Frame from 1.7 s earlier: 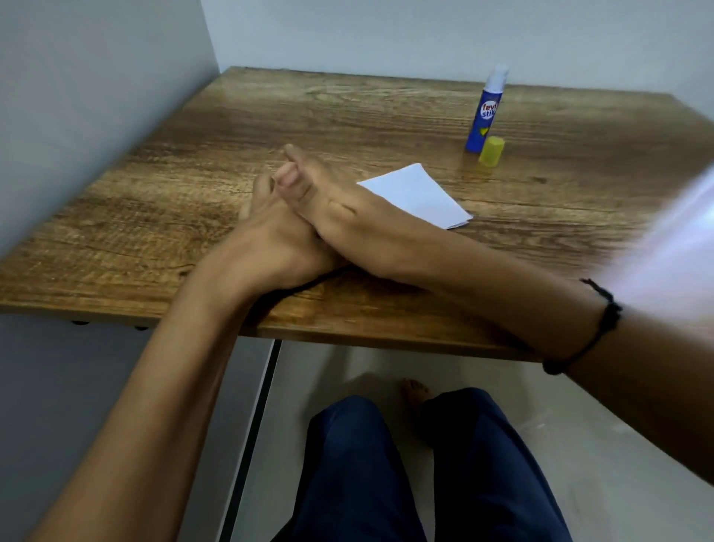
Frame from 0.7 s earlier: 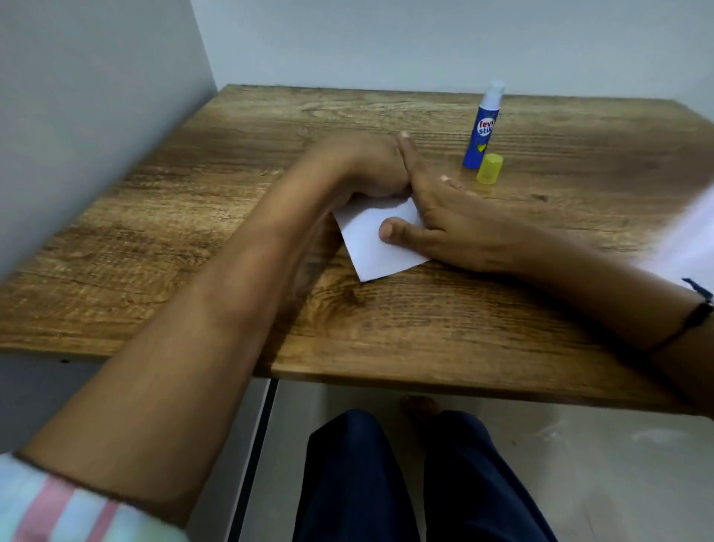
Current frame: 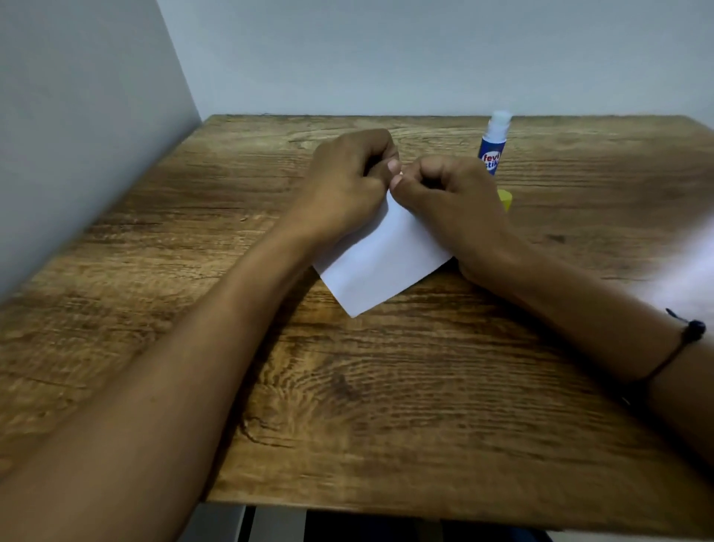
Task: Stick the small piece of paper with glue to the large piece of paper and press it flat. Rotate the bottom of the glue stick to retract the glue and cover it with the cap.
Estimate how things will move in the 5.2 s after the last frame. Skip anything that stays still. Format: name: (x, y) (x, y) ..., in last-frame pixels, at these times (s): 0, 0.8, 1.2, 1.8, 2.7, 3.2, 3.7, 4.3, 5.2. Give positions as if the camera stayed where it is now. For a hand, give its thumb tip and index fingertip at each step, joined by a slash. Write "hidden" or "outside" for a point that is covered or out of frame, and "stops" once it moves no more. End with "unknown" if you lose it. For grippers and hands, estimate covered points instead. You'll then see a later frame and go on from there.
white square paper: (382, 248) (368, 243) (393, 241) (354, 225) (360, 223) (371, 204) (368, 229) (377, 256) (368, 251)
left hand: (394, 159)/(394, 175) (398, 158)/(398, 164) (399, 148)/(395, 167) (348, 167)/(383, 117) (369, 169)/(402, 149) (334, 130)/(337, 150) (367, 158)/(362, 172) (368, 207)/(372, 197) (489, 156)/(485, 148)
right hand: (392, 174)/(400, 202) (400, 167)/(407, 192) (399, 156)/(405, 192) (402, 175)/(406, 196) (417, 178)/(425, 198) (407, 162)/(415, 188) (399, 175)/(409, 195) (391, 225)/(396, 221) (500, 153)/(484, 159)

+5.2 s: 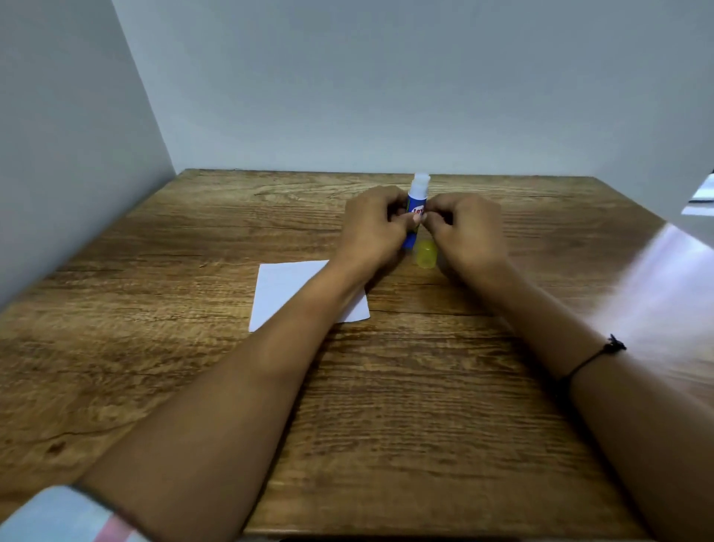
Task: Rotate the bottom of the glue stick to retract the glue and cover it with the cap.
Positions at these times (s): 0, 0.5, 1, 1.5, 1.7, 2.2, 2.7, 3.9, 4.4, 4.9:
blue glue stick: (415, 211) (386, 185) (385, 184) (390, 182) stops
left hand: (418, 213)/(416, 206) (388, 187)/(396, 179) (387, 186)/(396, 181) (394, 186)/(403, 181) (393, 186)/(405, 178) (390, 181)/(400, 172) (390, 177)/(402, 168) (392, 180)/(404, 170) stops
right hand: (428, 210)/(416, 214) (410, 206)/(388, 213) (402, 200)/(395, 207) (399, 201)/(387, 213) (392, 214)/(407, 209) (389, 214)/(408, 210) (386, 214)/(407, 204) (391, 204)/(383, 197) (390, 205)/(384, 202) (385, 212)/(379, 211)

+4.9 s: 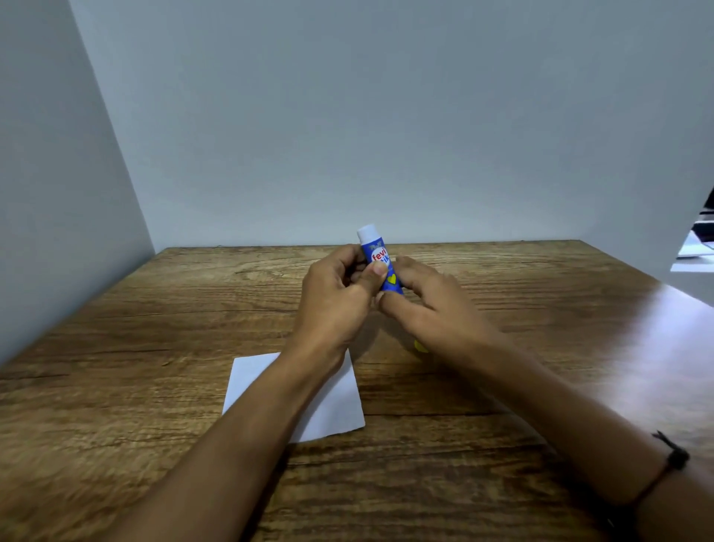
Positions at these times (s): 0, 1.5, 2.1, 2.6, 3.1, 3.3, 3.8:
right hand: (374, 294)/(367, 291) (373, 298)/(387, 297) (381, 297)/(370, 301) (382, 302)/(384, 303) (376, 305)/(392, 295) (384, 293)/(380, 298) (379, 301)/(378, 295)

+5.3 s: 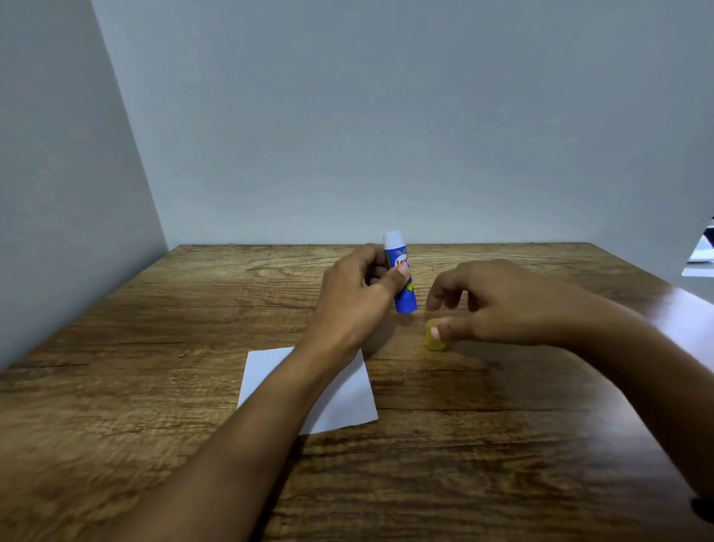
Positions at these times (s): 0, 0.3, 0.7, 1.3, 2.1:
blue glue stick: (400, 272) (395, 271) (409, 274) (408, 285) (424, 302)
yellow glue stick cap: (435, 335) (435, 328) (449, 248) (438, 272) (433, 264)
left hand: (407, 263)/(408, 265) (403, 262)/(408, 260) (407, 269)/(429, 267) (401, 278)/(416, 281) (432, 299)/(427, 301)
right hand: (422, 333)/(422, 312) (432, 328)/(418, 323) (446, 259)/(434, 237) (433, 280)/(423, 265) (412, 267)/(415, 264)

